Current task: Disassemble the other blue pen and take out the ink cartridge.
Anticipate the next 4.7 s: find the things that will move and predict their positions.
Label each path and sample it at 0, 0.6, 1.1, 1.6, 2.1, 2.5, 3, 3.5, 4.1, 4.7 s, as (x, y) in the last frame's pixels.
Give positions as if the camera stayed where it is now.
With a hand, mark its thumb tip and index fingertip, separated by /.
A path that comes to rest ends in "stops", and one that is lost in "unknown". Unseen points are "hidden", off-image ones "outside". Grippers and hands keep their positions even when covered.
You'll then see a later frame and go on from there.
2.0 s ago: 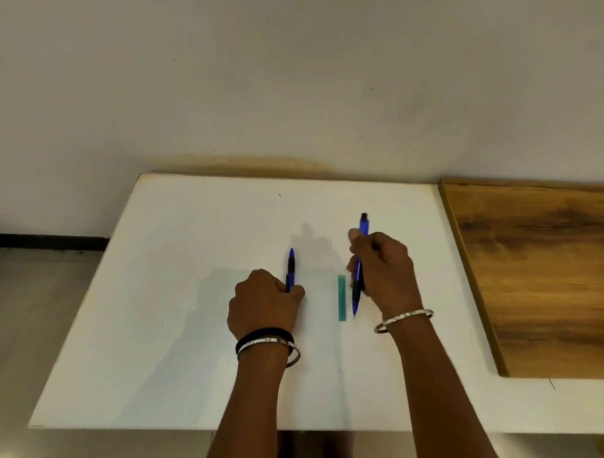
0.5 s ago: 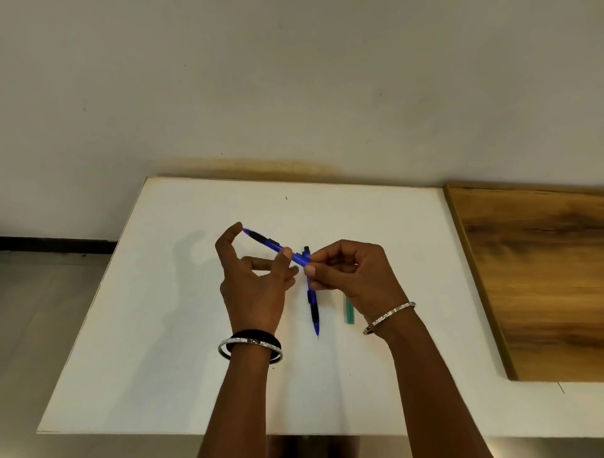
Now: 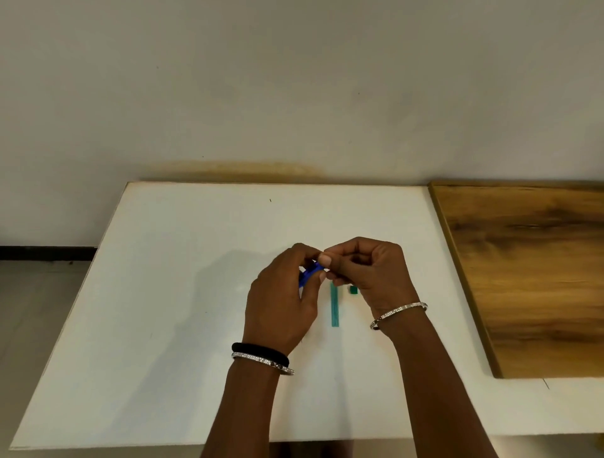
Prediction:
blue mechanical pencil with black grip: (303, 279) (302, 278) (290, 274) (289, 276) (290, 277) (290, 271) (288, 272) (286, 275) (291, 277) (294, 276)
translucent green lead case: (334, 305) (334, 305) (334, 305) (334, 305) (334, 305) (334, 305) (334, 305) (339, 304) (333, 285) (341, 248)
tiny white pencil eraser: hidden (329, 261) (317, 256) (315, 258) (329, 254) hidden hidden hidden hidden hidden
left hand: (324, 271)/(320, 259) (323, 268)/(323, 260) (311, 265)/(309, 256) (311, 266)/(307, 257) (313, 267)/(311, 256) (311, 259)/(303, 247) (305, 258)/(298, 242) (303, 261)/(300, 244) (308, 266)/(303, 246) (327, 264)/(327, 260)
right hand: (323, 257)/(326, 253) (339, 251)/(336, 252) (345, 263)/(338, 256) (317, 255)/(316, 252) (333, 247)/(328, 253) (361, 261)/(361, 261) (326, 277)/(346, 283) (327, 289)/(346, 285) (323, 283)/(340, 279) (345, 243)/(339, 248)

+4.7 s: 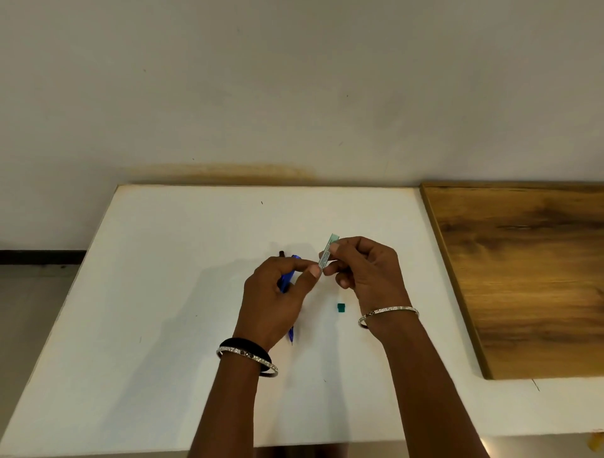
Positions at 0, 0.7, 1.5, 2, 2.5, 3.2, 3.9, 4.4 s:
blue mechanical pencil with black grip: (282, 280) (263, 268) (261, 268) (268, 279) (265, 279) (260, 279) (270, 285) (273, 285)
translucent green lead case: (328, 252) (307, 264) (310, 258) (316, 259) (310, 256) (317, 271) (318, 311) (319, 309)
left hand: (315, 268)/(316, 264) (294, 253)/(287, 255) (288, 257)/(285, 259) (291, 259)/(299, 267) (287, 256)/(296, 266) (277, 259)/(289, 256) (289, 273)/(284, 257) (295, 272)/(291, 258)
right hand: (333, 247)/(328, 252) (328, 269)/(319, 267) (335, 257)/(331, 252) (347, 235)/(344, 239) (358, 231)/(354, 232) (336, 256)/(331, 259) (328, 286)/(330, 291) (317, 247)/(319, 247)

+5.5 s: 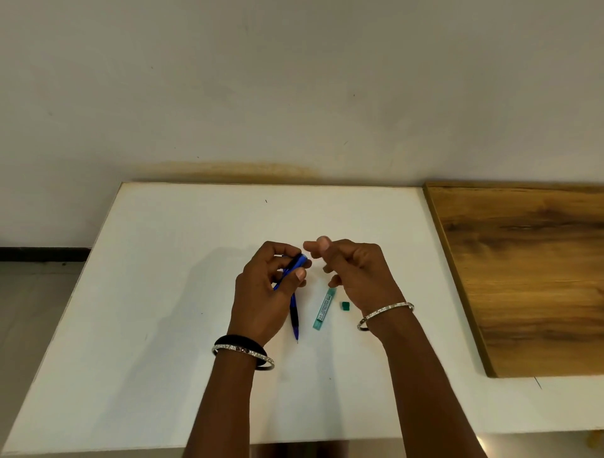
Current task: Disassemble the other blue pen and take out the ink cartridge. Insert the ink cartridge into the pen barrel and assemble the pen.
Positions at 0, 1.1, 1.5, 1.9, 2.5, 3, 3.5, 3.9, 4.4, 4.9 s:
blue mechanical pencil with black grip: (279, 282) (284, 282) (284, 282) (284, 283) (288, 283) (287, 283) (285, 284) (289, 283) (291, 279) (365, 257)
small black pencil end cap: (337, 266) (337, 266) (337, 266) (337, 266) (337, 266) (337, 266) (322, 256) (321, 259) (319, 254) (400, 225)
left hand: (302, 268)/(296, 256) (311, 267)/(307, 255) (310, 267)/(307, 254) (308, 271)/(307, 257) (314, 274)/(314, 261) (314, 271)/(311, 256) (312, 272)/(306, 258) (314, 272)/(308, 259) (318, 270)/(310, 256) (322, 286)/(330, 280)
right hand: (322, 238)/(306, 243) (353, 253)/(351, 248) (323, 257)/(319, 248) (320, 261)/(324, 250) (324, 267)/(330, 255) (333, 269)/(337, 257) (330, 254)/(327, 247) (323, 260)/(322, 252) (323, 259)/(319, 248) (401, 220)/(387, 223)

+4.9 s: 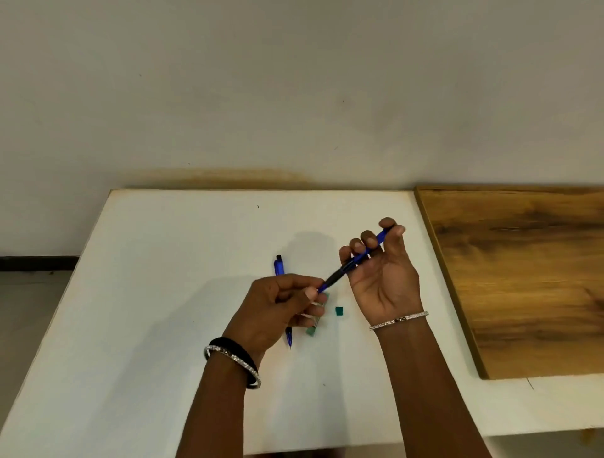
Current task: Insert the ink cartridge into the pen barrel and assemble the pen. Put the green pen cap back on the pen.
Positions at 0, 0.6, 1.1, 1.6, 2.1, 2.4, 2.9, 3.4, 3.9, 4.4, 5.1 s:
blue mechanical pencil with black grip: (356, 261) (383, 272) (385, 271) (388, 270) (387, 271) (386, 271) (379, 264) (347, 265) (298, 277) (286, 274) (286, 274)
small black pencil end cap: (390, 229) (430, 252) (431, 253) (436, 249) (435, 250) (434, 250) (422, 247) (383, 234) (306, 226) (278, 258) (278, 258)
left hand: (313, 291)/(322, 285) (327, 296)/(338, 296) (326, 289)/(338, 290) (325, 290)/(339, 290) (325, 290)/(338, 290) (325, 290)/(338, 289) (305, 272)/(328, 287) (313, 272)/(319, 281) (307, 286)/(300, 289) (275, 298)/(261, 310) (283, 297)/(260, 309)
right hand: (392, 223)/(378, 226) (415, 235)/(410, 252) (414, 237)/(413, 244) (423, 234)/(415, 241) (420, 234)/(415, 241) (422, 233)/(413, 243) (432, 235)/(404, 235) (358, 238)/(349, 224) (290, 249)/(288, 244) (306, 251)/(302, 248) (333, 273)/(331, 272)

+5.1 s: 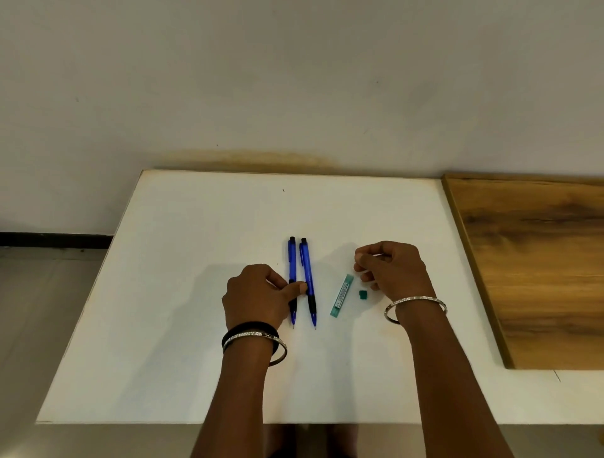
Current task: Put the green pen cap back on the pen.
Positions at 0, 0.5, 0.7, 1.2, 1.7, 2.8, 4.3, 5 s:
translucent green lead case: (342, 295) (342, 295) (342, 295) (346, 291) (360, 265) (354, 256) (342, 274) (332, 277)
small green case cap: (362, 295) hidden hidden hidden hidden (364, 243) (345, 251) (327, 256)
left hand: (310, 278)/(287, 289) (300, 260)/(289, 273) (341, 270)/(330, 275) (356, 286)/(340, 283) (368, 264)/(356, 265) (360, 261)/(349, 254) (298, 245)/(295, 249) (281, 259)/(275, 258)
right hand: (359, 257)/(358, 257) (355, 298)/(375, 294) (356, 302)/(368, 295) (360, 296)/(371, 292) (381, 243)/(380, 237) (367, 238)/(364, 235) (343, 260)/(350, 253) (332, 260)/(334, 255)

